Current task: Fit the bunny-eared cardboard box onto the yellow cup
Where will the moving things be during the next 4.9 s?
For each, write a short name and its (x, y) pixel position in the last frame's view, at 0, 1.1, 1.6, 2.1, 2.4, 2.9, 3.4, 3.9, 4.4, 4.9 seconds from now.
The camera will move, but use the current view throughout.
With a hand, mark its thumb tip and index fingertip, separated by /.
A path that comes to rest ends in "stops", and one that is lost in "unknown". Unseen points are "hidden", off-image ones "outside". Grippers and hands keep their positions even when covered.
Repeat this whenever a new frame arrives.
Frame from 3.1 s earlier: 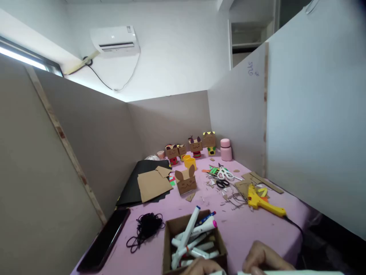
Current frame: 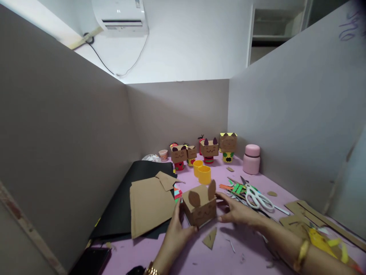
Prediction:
cardboard box of markers: outside outside outside outside outside (259, 249) (269, 203) (275, 175) (268, 174) (274, 179)
white marker with dark tip: hidden (247, 250) outside outside hidden hidden hidden hidden hidden hidden
right hand: (220, 223)/(210, 195) (268, 266)/(259, 260) outside outside outside unknown

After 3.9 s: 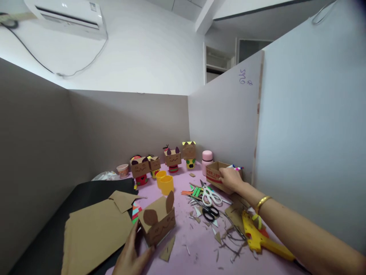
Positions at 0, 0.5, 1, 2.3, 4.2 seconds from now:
yellow cup: (167, 185) (167, 185) (167, 185) outside outside
right hand: (219, 178)/(221, 175) (214, 178)/(216, 174) (199, 181)/(200, 177) outside outside

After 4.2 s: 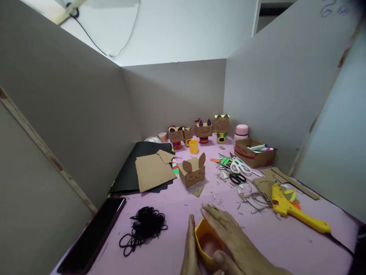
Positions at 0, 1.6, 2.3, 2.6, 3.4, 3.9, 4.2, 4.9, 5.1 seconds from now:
bunny-eared cardboard box: (192, 172) (191, 172) (191, 171) (228, 189) (229, 228) (229, 226) (222, 231) (218, 228) (218, 228)
yellow cup: (209, 244) hidden hidden (212, 244) (203, 258) (206, 259) (208, 259) (213, 260) (213, 260)
right hand: (211, 257)/(200, 215) (183, 186)/(206, 161) (187, 176)/(208, 158) (236, 200)/(244, 160) (250, 256)/(238, 192) (240, 252)/(233, 202) (235, 257)/(230, 197) (253, 247)/(254, 216) (253, 250)/(245, 224)

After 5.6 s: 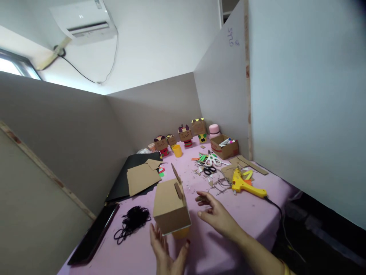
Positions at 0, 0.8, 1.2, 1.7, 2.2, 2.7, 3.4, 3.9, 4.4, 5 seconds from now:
bunny-eared cardboard box: (171, 206) (172, 208) (176, 202) (208, 204) (209, 209) (208, 210) (188, 193) (172, 197) (175, 200) (176, 200)
yellow cup: (181, 233) (181, 233) (181, 233) (181, 213) (177, 215) (179, 213) (178, 225) stops
left hand: (179, 234)/(148, 225) (150, 236)/(141, 228) (179, 239)/(153, 231) (179, 224)/(186, 221) (171, 230)/(178, 218) (179, 218)/(181, 220) (157, 217)/(158, 199) (149, 208)/(156, 188) (162, 218)/(157, 198) (174, 220)/(162, 192)
right hand: (196, 212)/(197, 195) (192, 180)/(175, 180) (183, 206)/(198, 167) (205, 205)/(230, 183) (226, 218)/(223, 182) (220, 215)/(209, 199) (190, 204)/(191, 182) (172, 210)/(177, 177) (180, 217)/(186, 178) (181, 224)/(181, 186)

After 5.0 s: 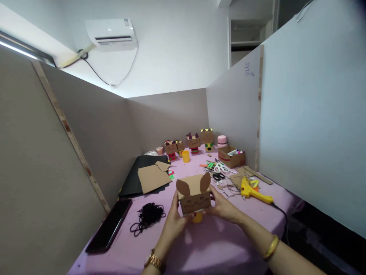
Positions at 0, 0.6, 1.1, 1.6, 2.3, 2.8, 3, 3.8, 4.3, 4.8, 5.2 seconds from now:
bunny-eared cardboard box: (194, 195) (194, 196) (194, 196) (195, 195) (194, 196) (195, 194) (194, 195) (194, 195) (194, 195) (194, 195) (196, 187)
left hand: (194, 211)/(181, 186) (196, 213)/(181, 188) (195, 215)/(184, 191) (192, 212)/(185, 190) (183, 210)/(176, 186) (183, 204)/(179, 185) (179, 205)/(175, 187) (179, 229)/(175, 249) (179, 227)/(176, 246) (181, 208)/(166, 191) (192, 199)/(173, 176)
right hand: (201, 214)/(199, 183) (201, 214)/(200, 182) (202, 215)/(199, 188) (201, 214)/(197, 189) (205, 212)/(204, 179) (205, 205)/(203, 179) (206, 205)/(206, 178) (217, 231)/(216, 230) (215, 231)/(215, 230) (206, 212)/(215, 190) (194, 208)/(209, 184)

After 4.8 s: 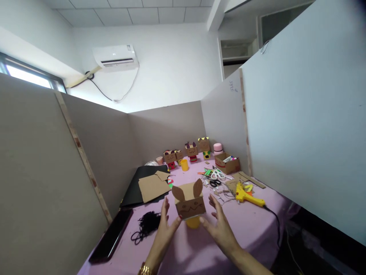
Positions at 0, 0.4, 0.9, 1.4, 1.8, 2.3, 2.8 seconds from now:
bunny-eared cardboard box: (189, 201) (191, 194) (196, 172) (196, 180) (186, 179) (162, 188) hidden
yellow cup: (193, 222) (193, 222) (193, 222) (193, 222) (193, 222) (194, 221) (191, 189)
left hand: (179, 215)/(166, 200) (188, 206)/(171, 184) (193, 187)/(179, 168) (181, 192)/(183, 191) (179, 187)/(177, 179) (155, 195)/(164, 189) unknown
right hand: (202, 217)/(210, 197) (190, 214)/(205, 191) (189, 183)/(214, 164) (200, 176)/(206, 169) (190, 183)/(199, 163) (192, 222)/(188, 209) (188, 188)/(187, 189)

